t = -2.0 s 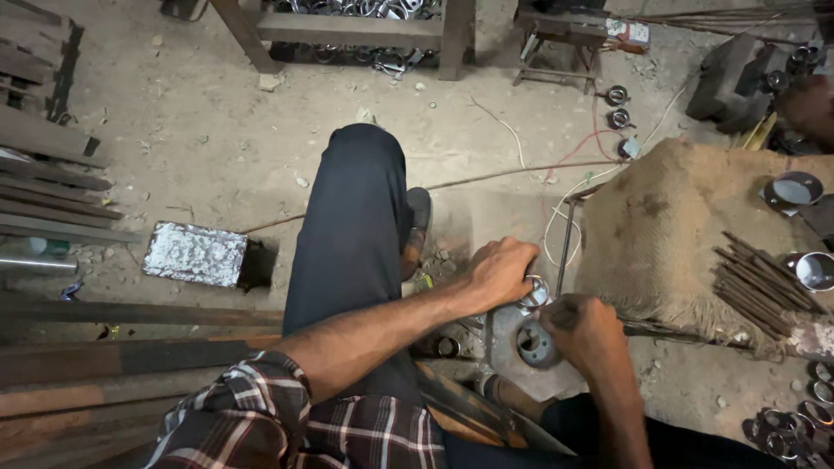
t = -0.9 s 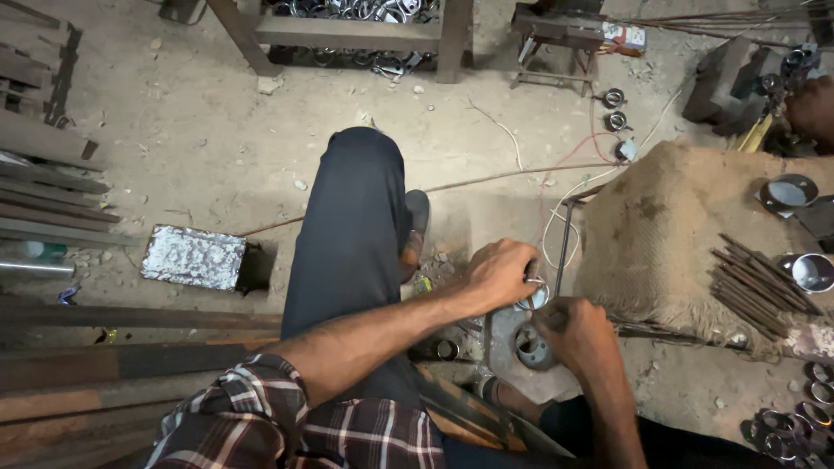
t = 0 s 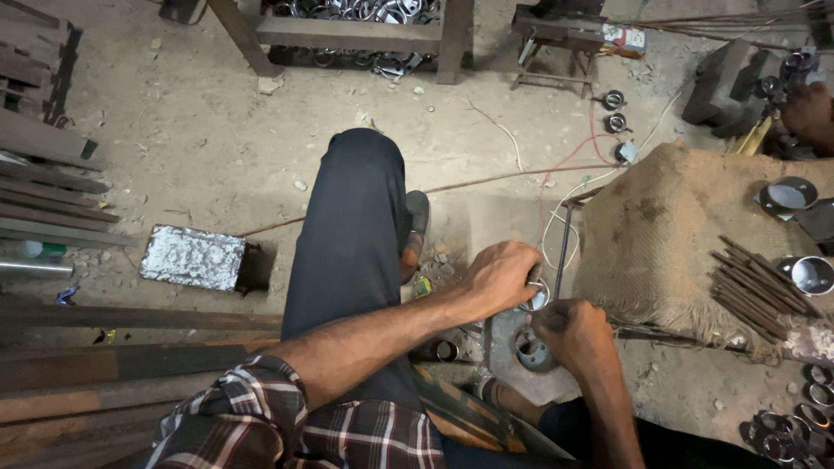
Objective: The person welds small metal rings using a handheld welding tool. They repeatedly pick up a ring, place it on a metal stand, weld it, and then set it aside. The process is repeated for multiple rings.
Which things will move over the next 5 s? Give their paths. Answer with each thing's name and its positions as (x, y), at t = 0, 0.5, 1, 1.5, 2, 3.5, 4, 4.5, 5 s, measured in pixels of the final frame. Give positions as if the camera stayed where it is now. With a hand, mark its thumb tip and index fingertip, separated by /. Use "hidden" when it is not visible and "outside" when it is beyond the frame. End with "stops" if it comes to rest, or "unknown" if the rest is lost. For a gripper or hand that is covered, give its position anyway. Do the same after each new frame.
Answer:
shiny metal ring with flat base plate: (533, 296) (529, 267) (523, 250) (538, 255) (669, 104) (630, 118) stops
dark handheld welding tool: (554, 319) (547, 288) (543, 268) (617, 314) (629, 321) hidden hidden hidden (605, 323)
left hand: (529, 285)/(530, 274) (523, 258)/(521, 240) (512, 230)/(508, 220) (556, 242)/(551, 233) (707, 90)/(694, 40) (537, 349)/(531, 317) (537, 348)/(533, 320) (533, 349)/(529, 319) (550, 271)/(555, 265)
right hand: (529, 320)/(545, 316) (527, 293)/(535, 285) (518, 263)/(528, 260) (594, 312)/(603, 307) (610, 324)/(628, 319) unknown

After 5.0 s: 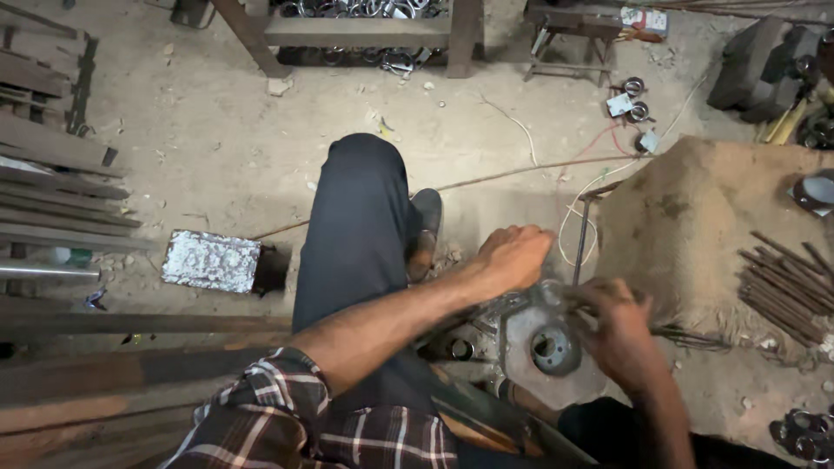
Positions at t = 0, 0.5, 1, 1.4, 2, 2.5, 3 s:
shiny metal ring with flat base plate: (550, 296) (548, 309) stops
dark handheld welding tool: (586, 314) (607, 310) (766, 311) (780, 317) (802, 328) (820, 336) (826, 339)
left hand: (534, 262)/(540, 256) (552, 291)/(550, 284) (534, 306)/(537, 293) (549, 307)/(547, 278) (548, 276)/(539, 252) stops
right hand: (569, 321)/(564, 297) (581, 312)/(581, 290) (743, 317)/(789, 296) (768, 319)/(774, 307) (795, 332)/(802, 330) (805, 329)/(816, 334) (799, 333)/(813, 334)

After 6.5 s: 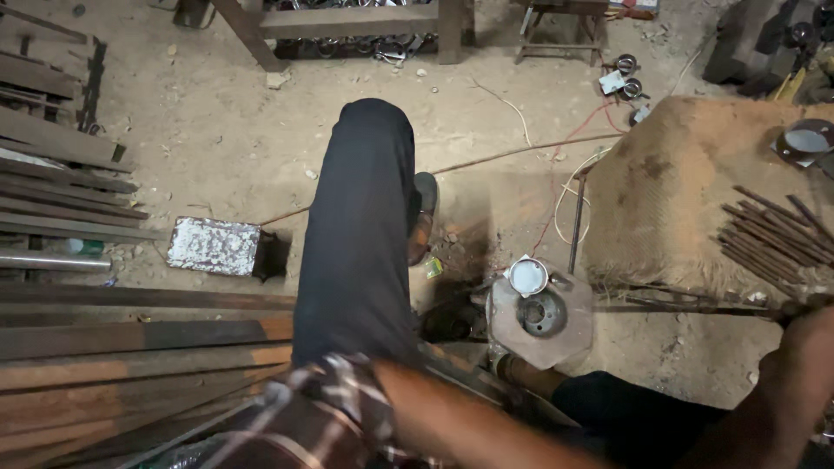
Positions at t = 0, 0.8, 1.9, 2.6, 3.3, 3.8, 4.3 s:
shiny metal ring with flat base plate: (528, 276) hidden (538, 214) (543, 214) (547, 246) hidden hidden
dark handheld welding tool: hidden (783, 252) (608, 240) (620, 243) (595, 266) hidden hidden
right hand: outside/(795, 274) (790, 242)/(772, 241) (589, 241)/(592, 223) (597, 237)/(600, 222) (581, 272)/(578, 259) unknown

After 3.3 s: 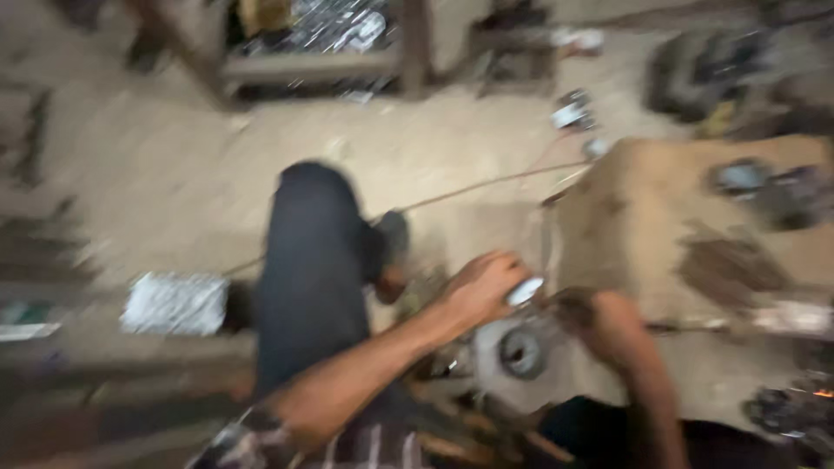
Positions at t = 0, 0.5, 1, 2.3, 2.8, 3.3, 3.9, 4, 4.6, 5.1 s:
shiny metal ring with flat base plate: (524, 290) hidden hidden (505, 282) (513, 278) (512, 280) (501, 272) (503, 282) (542, 228) (532, 97)
dark handheld welding tool: (572, 310) hidden hidden (543, 303) (555, 303) (550, 307) (517, 305) (514, 310) (630, 300) (656, 62)
left hand: (514, 304)/(528, 281) (511, 273)/(518, 245) (523, 276)/(533, 257) (512, 280)/(502, 271) (506, 270)/(499, 270) (510, 279)/(498, 274) (511, 269)/(507, 269) (505, 266)/(505, 269) (562, 169)/(567, 188) outside

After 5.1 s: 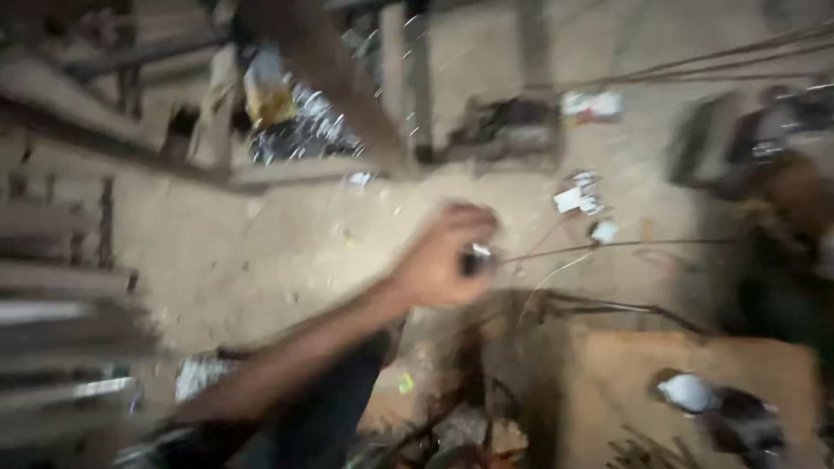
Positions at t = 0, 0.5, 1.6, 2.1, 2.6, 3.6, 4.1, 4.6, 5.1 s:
shiny metal ring with flat base plate: (478, 259) outside hidden hidden (427, 431) (458, 417) (457, 420) (434, 444) (442, 429)
dark handheld welding tool: (535, 347) (517, 23) hidden hidden hidden (489, 455) (494, 458) (478, 462) (477, 458)
long blue cardboard box: hidden outside (825, 85) outside hidden hidden hidden hidden hidden
left hand: (490, 261)/(489, 245) outside outside (392, 193)/(398, 172) (428, 401)/(428, 423) (458, 430)/(449, 386) (451, 415)/(444, 380) (435, 439)/(437, 424) (438, 418)/(438, 402)
right hand: (491, 406)/(489, 397) outside (729, 223)/(755, 222) (831, 438)/outside outside (471, 444)/(481, 429) (471, 444)/(478, 432) (460, 446)/(465, 435) (460, 443)/(467, 434)

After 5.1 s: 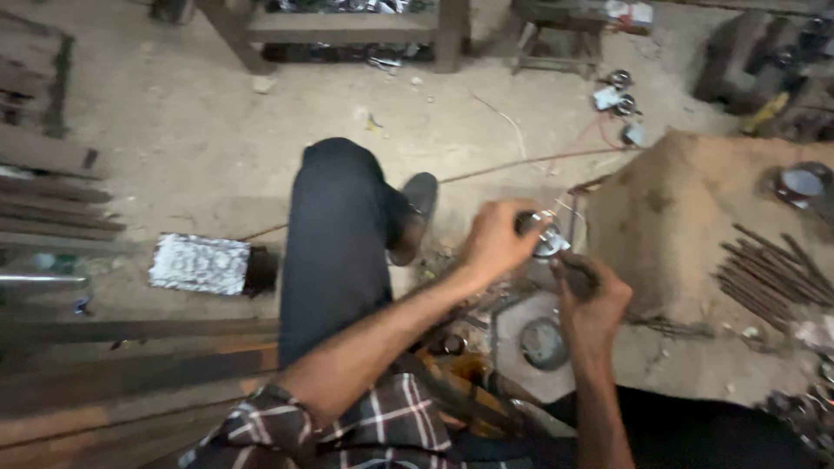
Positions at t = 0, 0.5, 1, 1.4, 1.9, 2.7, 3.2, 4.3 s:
shiny metal ring with flat base plate: (547, 238) (552, 238) (560, 234) (573, 224) (558, 220) (557, 219) (567, 228) (561, 228)
dark handheld welding tool: (577, 278) (580, 279) (584, 276) (606, 279) (593, 278) stops
left hand: (548, 222)/(541, 213) (548, 236)/(543, 223) (556, 250)/(560, 235) (557, 209)/(559, 185) (544, 215)/(549, 203) (544, 214)/(543, 204) (554, 221)/(552, 203) (551, 220)/(550, 204)
right hand: (557, 266)/(565, 256) (559, 266)/(568, 255) (567, 262)/(575, 252) (582, 258)/(589, 258) (573, 257)/(581, 245) (575, 255)/(576, 256) (572, 257)/(582, 256) (570, 261)/(574, 253)

